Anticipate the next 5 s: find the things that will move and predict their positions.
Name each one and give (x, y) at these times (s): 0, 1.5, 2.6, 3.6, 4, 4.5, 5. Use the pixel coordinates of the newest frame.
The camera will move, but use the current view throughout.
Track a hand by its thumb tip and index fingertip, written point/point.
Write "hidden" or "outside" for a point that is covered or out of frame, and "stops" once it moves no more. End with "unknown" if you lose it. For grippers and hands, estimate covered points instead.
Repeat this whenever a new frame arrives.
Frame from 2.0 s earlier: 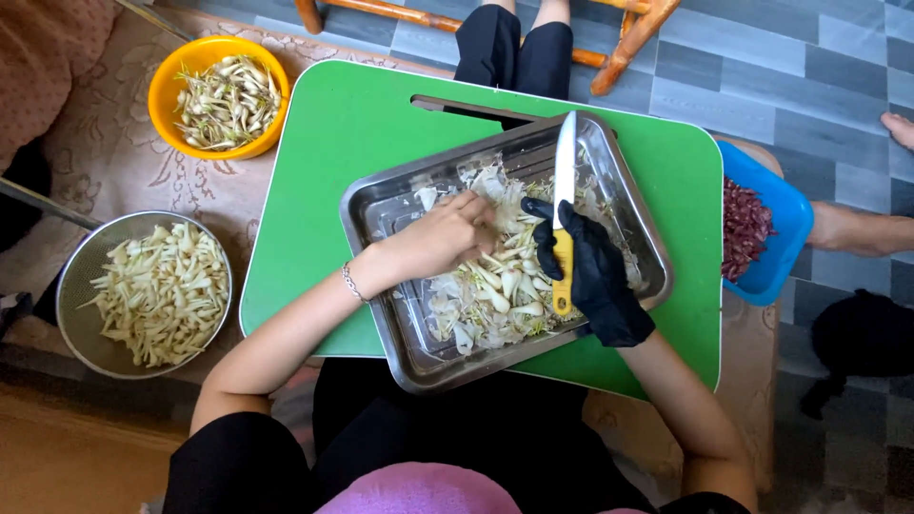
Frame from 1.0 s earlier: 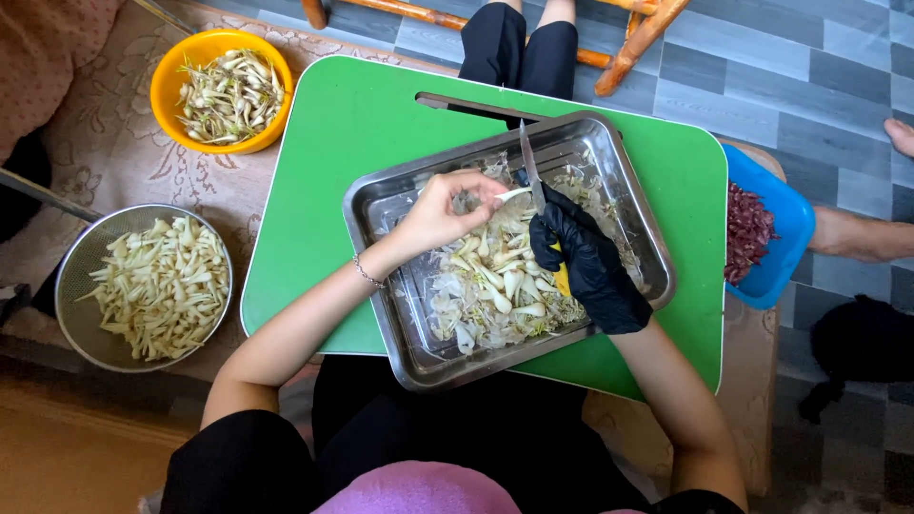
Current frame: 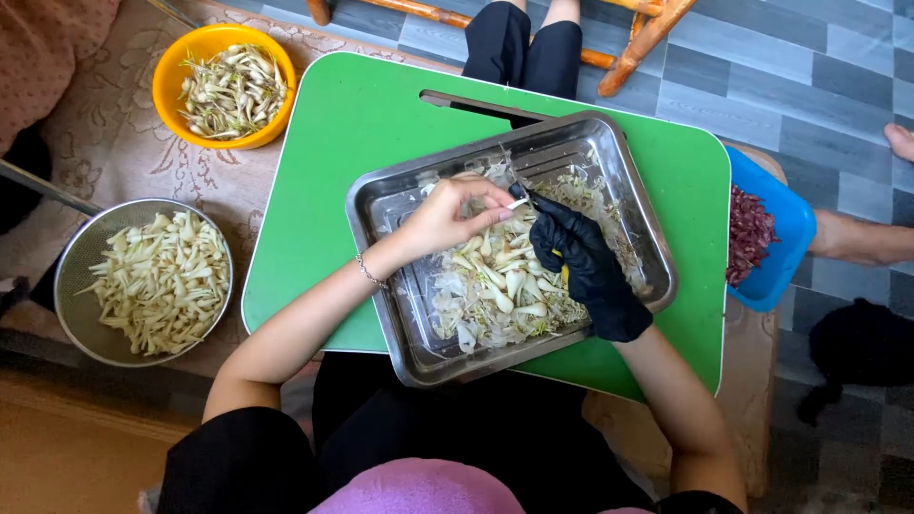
small white scallion bulb: (514, 206) (517, 222) (518, 229) (513, 216) stops
left hand: (512, 218)/(515, 210) (516, 232)/(517, 224) (519, 241)/(514, 225) (511, 222)/(496, 201) (516, 222)/(516, 220) (518, 224)/(521, 210) (522, 214)/(527, 207)
right hand: (543, 227)/(528, 207) (540, 232)/(533, 225) (532, 226)/(534, 239) (527, 231)/(526, 234) (529, 233)/(525, 225) (530, 238)/(530, 221) (535, 234)/(534, 216)

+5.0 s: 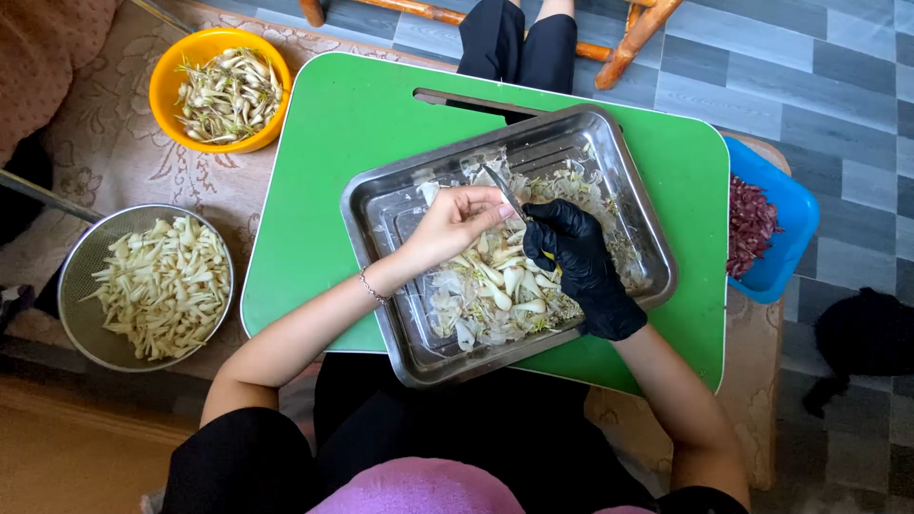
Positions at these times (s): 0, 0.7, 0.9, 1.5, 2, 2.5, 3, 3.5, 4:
left hand: (515, 209)/(521, 202) (505, 219)/(523, 196) (504, 218)/(519, 194) (510, 216)/(516, 188) (507, 206)/(512, 180) (506, 205)/(513, 178) (509, 206)/(521, 183) (500, 210)/(511, 196) (506, 211)/(521, 185)
right hand: (530, 230)/(530, 211) (525, 230)/(523, 221) (522, 229)/(522, 217) (528, 223)/(529, 208) (532, 220)/(532, 207) (525, 233)/(521, 189) (519, 237)/(515, 205) (545, 214)/(525, 192) (517, 242)/(513, 209)

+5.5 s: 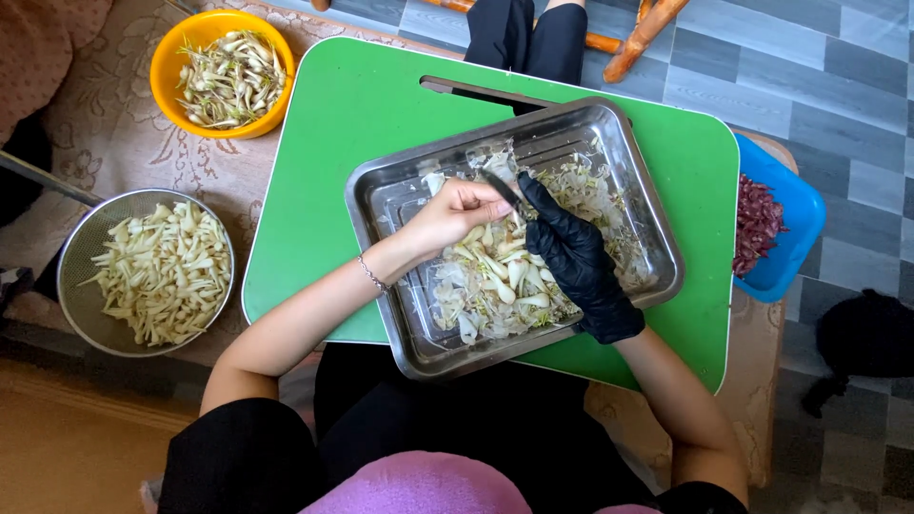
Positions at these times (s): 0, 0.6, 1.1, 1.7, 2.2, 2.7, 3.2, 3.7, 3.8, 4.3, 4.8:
yellow-handled knife: (526, 213) (529, 209) (521, 218) (520, 221) (519, 223) (521, 225) (516, 232) (550, 204) (555, 204) (535, 206) (528, 216)
left hand: (511, 210)/(523, 209) (512, 211)/(528, 201) (519, 205)/(536, 193) (519, 203)/(534, 186) (514, 202)/(531, 182) (515, 205)/(532, 185) (512, 194)/(532, 180) (510, 186)/(532, 171) (511, 185)/(534, 170) (515, 211)/(532, 197) (514, 210)/(518, 210)
right hand: (528, 228)/(530, 183) (529, 224)/(530, 184) (519, 229)/(518, 192) (516, 237)/(517, 202) (516, 238)/(514, 202) (517, 237)/(515, 201) (513, 245)/(510, 212) (558, 217)/(546, 182) (562, 212)/(551, 177) (543, 221)/(542, 175) (532, 230)/(536, 186)

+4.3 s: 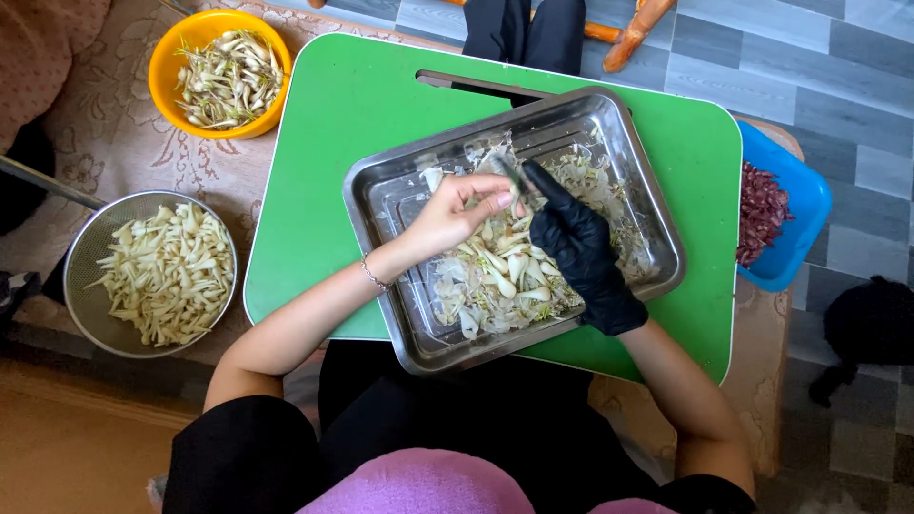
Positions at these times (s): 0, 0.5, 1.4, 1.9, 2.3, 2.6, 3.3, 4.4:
yellow-handled knife: (531, 200) (525, 210) (520, 216) (524, 211) (525, 213) (526, 213) (526, 214) (550, 202)
left hand: (511, 205)/(528, 191) (510, 204)/(515, 204) (503, 207)/(510, 210) (510, 208)/(514, 212) (506, 205)/(514, 203) (506, 206)/(517, 203) (509, 209)/(508, 219) (518, 210)/(524, 188)
right hand: (539, 215)/(538, 168) (529, 224)/(532, 180) (522, 222)/(521, 198) (528, 218)/(530, 194) (524, 221)/(527, 183) (520, 221)/(522, 186) (525, 221)/(527, 186) (553, 217)/(562, 191)

